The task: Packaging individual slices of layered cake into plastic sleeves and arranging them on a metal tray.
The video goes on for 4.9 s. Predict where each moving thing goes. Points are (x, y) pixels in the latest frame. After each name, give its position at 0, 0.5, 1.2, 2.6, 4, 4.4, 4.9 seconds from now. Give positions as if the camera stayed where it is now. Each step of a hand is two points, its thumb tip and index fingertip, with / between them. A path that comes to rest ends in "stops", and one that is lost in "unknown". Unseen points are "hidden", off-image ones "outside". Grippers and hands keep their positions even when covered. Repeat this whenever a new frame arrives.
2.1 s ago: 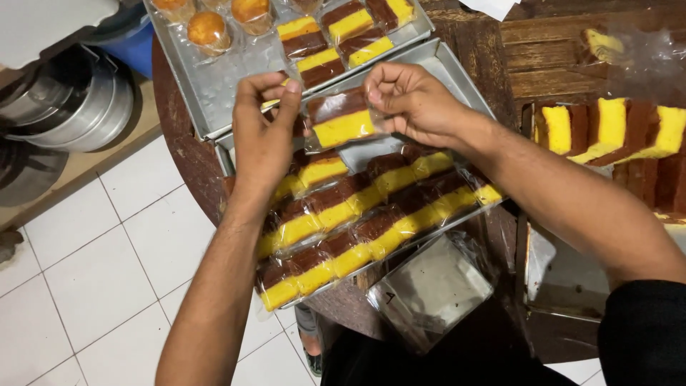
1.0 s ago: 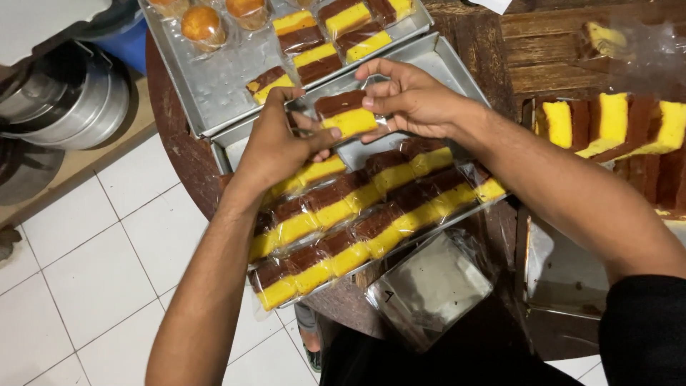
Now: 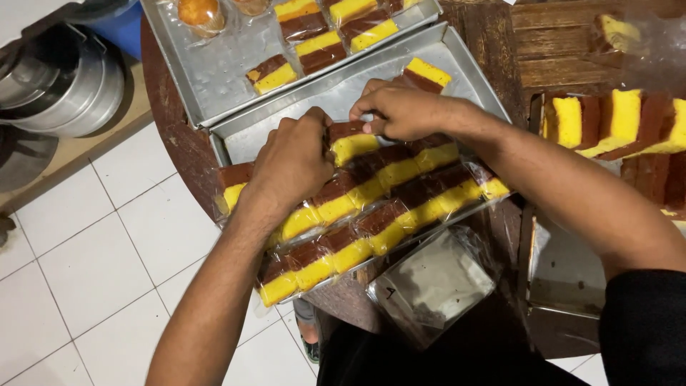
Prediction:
wrapped chocolate and yellow cake slice: (426, 76) (426, 76) (426, 76) (407, 98) (374, 90) (386, 101) (381, 119)
left hand: (322, 166)/(325, 148) (324, 167)/(337, 136) (336, 163)/(348, 143) (368, 134)/(365, 70) (363, 106)/(349, 64) (355, 89)/(355, 82) (359, 119)/(360, 112)
right hand: (366, 133)/(353, 127) (371, 132)/(363, 126) (374, 135)/(363, 122) (419, 108)/(403, 87) (400, 64)/(394, 56) (408, 83)/(402, 71) (402, 103)/(398, 87)

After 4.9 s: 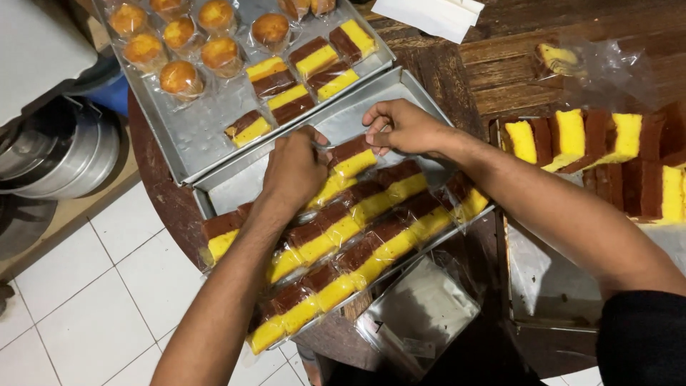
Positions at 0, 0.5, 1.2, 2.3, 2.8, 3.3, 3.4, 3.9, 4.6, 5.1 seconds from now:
pack of clear plastic sleeves: (419, 312) (419, 312) (419, 312) (419, 312) (419, 312) (419, 312) (419, 312) (427, 303) (428, 308) (404, 319)
left hand: (329, 161)/(330, 154) (329, 159)/(333, 160) (331, 162)/(337, 162) (336, 176)/(343, 155) unknown
right hand: (369, 141)/(365, 127) (368, 143)/(364, 134) (372, 142)/(368, 136) (375, 144)/(365, 141) (539, 63)/(533, 50) (627, 229)/(630, 206) (644, 241)/(652, 219) (544, 326)/(555, 318) (469, 290)/(474, 265) (520, 277)/(520, 268)

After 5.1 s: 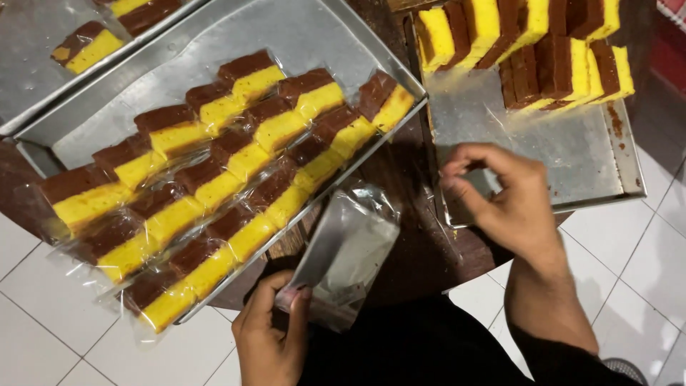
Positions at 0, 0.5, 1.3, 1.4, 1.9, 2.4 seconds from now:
pack of clear plastic sleeves: (345, 257) (356, 271) (335, 287) (333, 279) (321, 269) (330, 262)
single clear plastic sleeve: hidden hidden hidden hidden (481, 154) (515, 131)
left hand: (301, 292)/(297, 279) (312, 281)/(313, 265) (284, 303)/(265, 289) (289, 297)/(269, 285) (305, 270)/(277, 252) (338, 265)/(311, 245)
right hand: (449, 178)/(448, 168) (414, 208)/(416, 194) (544, 219)/(540, 205) (528, 183)/(538, 159) (498, 180)/(509, 131) (514, 176)/(552, 123)

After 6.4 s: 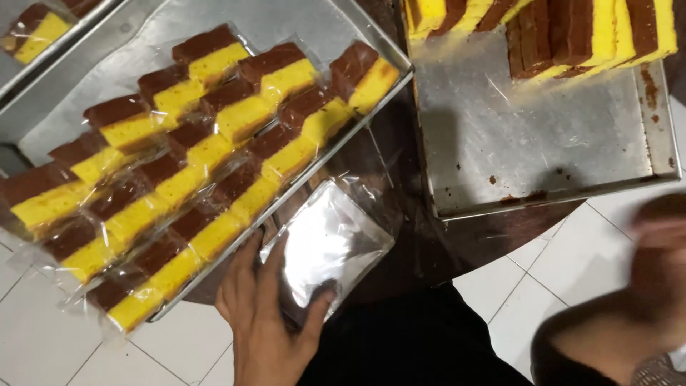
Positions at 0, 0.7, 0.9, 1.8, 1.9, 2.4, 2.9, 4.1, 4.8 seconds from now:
pack of clear plastic sleeves: (327, 247) (354, 276) (351, 277) (355, 289) (354, 284) (352, 278) (362, 281) (369, 274) (346, 262)
single clear plastic sleeve: hidden hidden hidden hidden hidden hidden hidden (407, 209) (425, 190)
left hand: (333, 292)/(282, 237) (327, 272)/(316, 253) (314, 277)/(317, 265) (318, 287)/(319, 281) (315, 282)/(319, 275) (325, 264)/(322, 266) (331, 260)/(324, 255) (330, 261)/(324, 252) (345, 245)/(346, 188)
right hand: (592, 262)/(596, 237) (372, 224)/(368, 211) (394, 250)/(396, 244) (425, 244)/(419, 253) (423, 259)/(421, 253) (421, 272)/(411, 252) (429, 252)/(426, 236) (437, 183)/(453, 180) (486, 176)/(520, 147)

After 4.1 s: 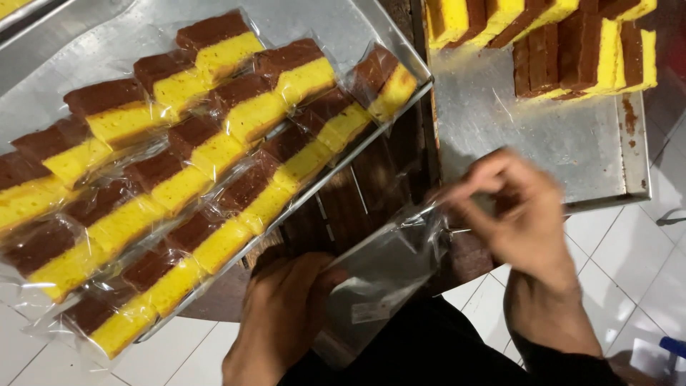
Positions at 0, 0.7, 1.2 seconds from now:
single clear plastic sleeve: (420, 220) (447, 204) (432, 213)
left hand: (338, 272)/(330, 261) (379, 262)/(370, 199) (365, 224)/(365, 218)
right hand: (451, 195)/(471, 194) (509, 193)/(547, 168) (491, 220)/(514, 171)

